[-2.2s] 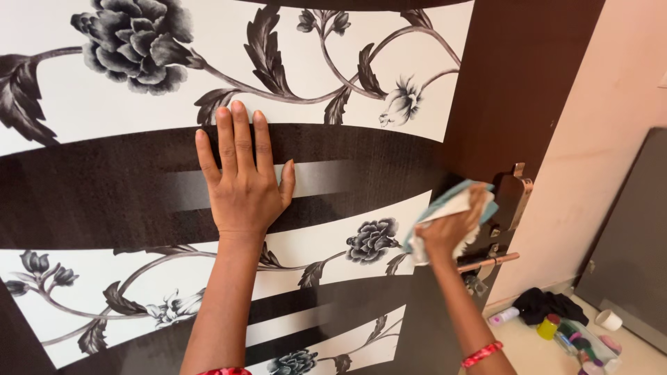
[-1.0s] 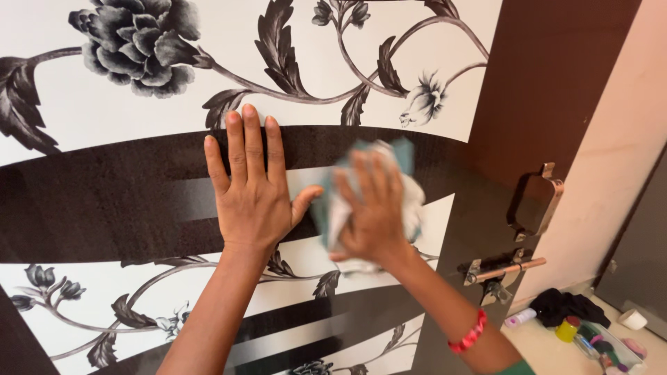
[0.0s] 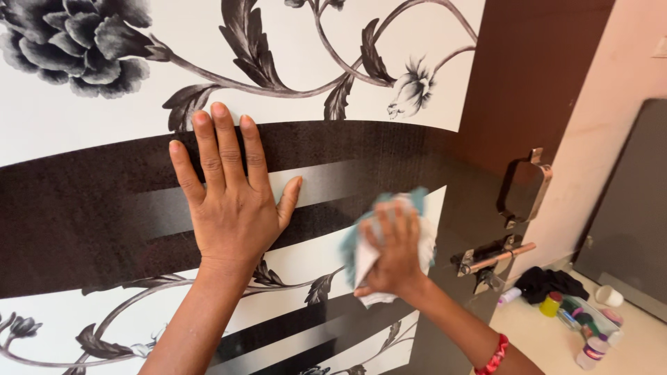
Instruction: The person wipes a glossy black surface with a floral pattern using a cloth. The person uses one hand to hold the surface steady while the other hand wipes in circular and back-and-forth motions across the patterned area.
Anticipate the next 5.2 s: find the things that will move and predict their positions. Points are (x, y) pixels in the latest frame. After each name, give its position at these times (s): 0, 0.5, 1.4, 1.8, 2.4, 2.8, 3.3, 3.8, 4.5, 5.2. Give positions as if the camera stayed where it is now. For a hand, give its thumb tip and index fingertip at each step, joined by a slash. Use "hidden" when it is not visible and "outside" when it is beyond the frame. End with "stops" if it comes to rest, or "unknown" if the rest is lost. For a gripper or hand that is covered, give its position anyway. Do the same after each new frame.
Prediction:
white and teal cloth: (391, 245) (469, 122) (458, 95) (373, 230) (450, 98) (339, 236) (393, 84) (308, 144) (391, 81) outside
left hand: (299, 179)/(241, 117) (299, 178)/(243, 117) (296, 183)/(238, 122) (296, 179)/(239, 117) (285, 178)/(243, 122) (255, 202)/(235, 147) (286, 220)/(283, 186) (330, 211)/(309, 158) (433, 118)/(430, 33) (111, 39)/outside
right hand: (352, 284)/(373, 215) (416, 162)/(471, 73) (419, 114)/(473, 26) (332, 283)/(339, 205) (395, 109)/(446, 39) (303, 264)/(282, 227) (347, 68)/outside (337, 146)/(345, 82) (464, 135)/(480, 69) (454, 132)/(503, 69)

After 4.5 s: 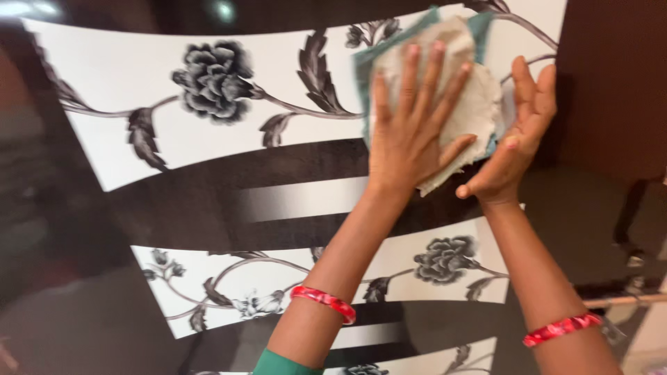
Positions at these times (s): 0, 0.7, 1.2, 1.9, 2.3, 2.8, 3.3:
white and teal cloth: (432, 99) (163, 90) (448, 98) (104, 128) (472, 77) (350, 93) (144, 125)
left hand: (482, 133)/(470, 52) (222, 88)/(138, 42) (476, 145)/(491, 73) (171, 115)/(89, 76) (512, 111)/(516, 36) (394, 115)/(377, 52) (192, 119)/(127, 85)
right hand: (502, 152)/(546, 79) (486, 149)/(569, 79) (520, 140)/(578, 80) (508, 149)/(565, 105) (576, 153)/(600, 105) (560, 125)/(581, 93) (509, 139)/(531, 95)

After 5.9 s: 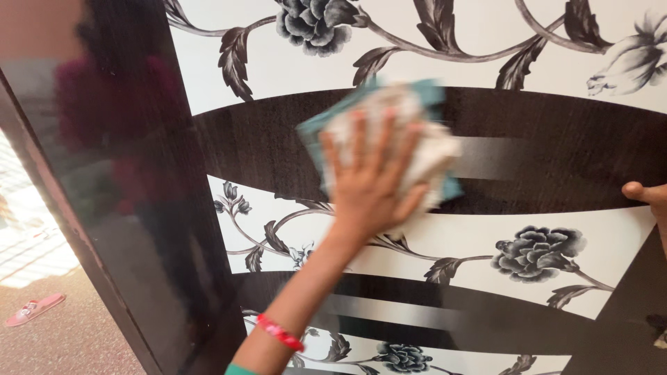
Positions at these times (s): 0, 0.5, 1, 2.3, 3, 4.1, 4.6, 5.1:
white and teal cloth: (380, 149) (261, 171) (537, 199) (315, 177) (509, 246) (507, 159) (288, 195) (332, 62)
left hand: (427, 180)/(416, 124) (301, 178)/(264, 141) (562, 244)/(580, 188) (365, 213)/(340, 164) (520, 290)/(551, 240) (535, 211)/(548, 145) (334, 210)/(300, 165) (388, 83)/(347, 13)

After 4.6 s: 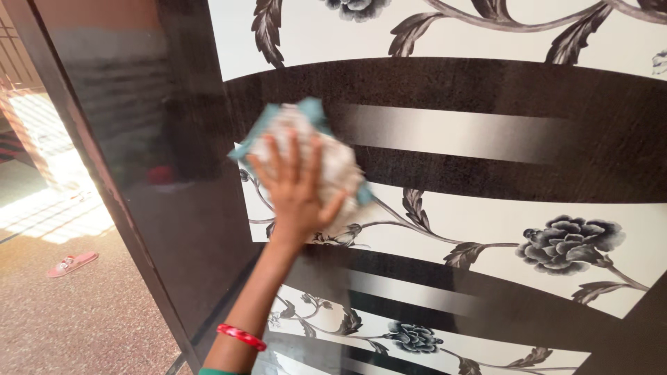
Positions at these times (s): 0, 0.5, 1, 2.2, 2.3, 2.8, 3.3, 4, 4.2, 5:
white and teal cloth: (304, 167) (354, 28) (411, 102) outside outside outside outside outside outside outside
left hand: (349, 184)/(318, 136) (410, 52)/outside (437, 162)/(454, 88) outside outside outside (552, 18)/outside (517, 22)/outside (517, 22)/outside (515, 28)/outside

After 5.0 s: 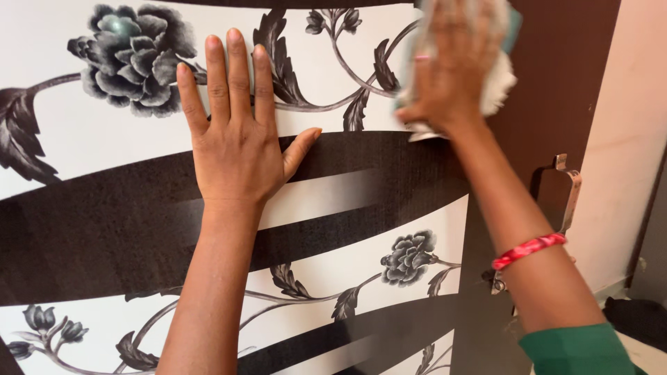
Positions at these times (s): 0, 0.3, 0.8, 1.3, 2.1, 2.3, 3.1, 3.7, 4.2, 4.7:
white and teal cloth: (459, 60) (478, 133) (396, 116) (364, 178) (437, 191) (346, 256) (319, 271) (375, 82) (327, 165) (307, 134)
left hand: (322, 123)/(257, 46) (322, 121)/(259, 46) (316, 122)/(258, 56) (319, 130)/(254, 60) (311, 137)/(247, 73) (305, 136)/(246, 75) (303, 144)/(245, 82) (278, 167)/(216, 82) (231, 154)/(184, 77) (294, 166)/(212, 83)
right hand: (408, 65)/(436, 5) (432, 137)/(479, 89) (349, 129)/(359, 74) (322, 200)/(315, 144) (397, 213)/(417, 159) (333, 300)/(300, 268) (318, 319)/(265, 315) (328, 92)/(324, 32) (308, 194)/(269, 150) (267, 184)/(230, 130)

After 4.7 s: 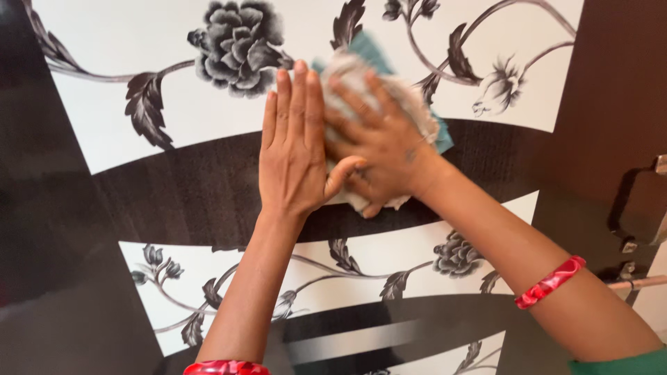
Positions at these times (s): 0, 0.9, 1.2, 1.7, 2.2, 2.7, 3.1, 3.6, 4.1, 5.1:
white and teal cloth: (377, 123) (439, 135) (473, 80) (583, 89) (385, 149) (565, 159) (384, 217) (531, 205) (365, 259) (364, 262)
left hand: (362, 152)/(302, 73) (367, 150)/(313, 82) (361, 149)/(309, 82) (352, 142)/(308, 82) (364, 153)/(308, 83) (353, 137)/(309, 81) (361, 144)/(322, 88) (340, 147)/(309, 96) (341, 151)/(308, 100) (352, 201)/(322, 156)
right hand: (335, 166)/(310, 115) (389, 184)/(395, 110) (428, 110)/(423, 48) (513, 104)/(588, 25) (346, 172)/(336, 122) (516, 166)/(568, 115) (345, 251)/(349, 201) (480, 233)/(533, 176) (333, 288)/(340, 246) (329, 302)/(352, 255)

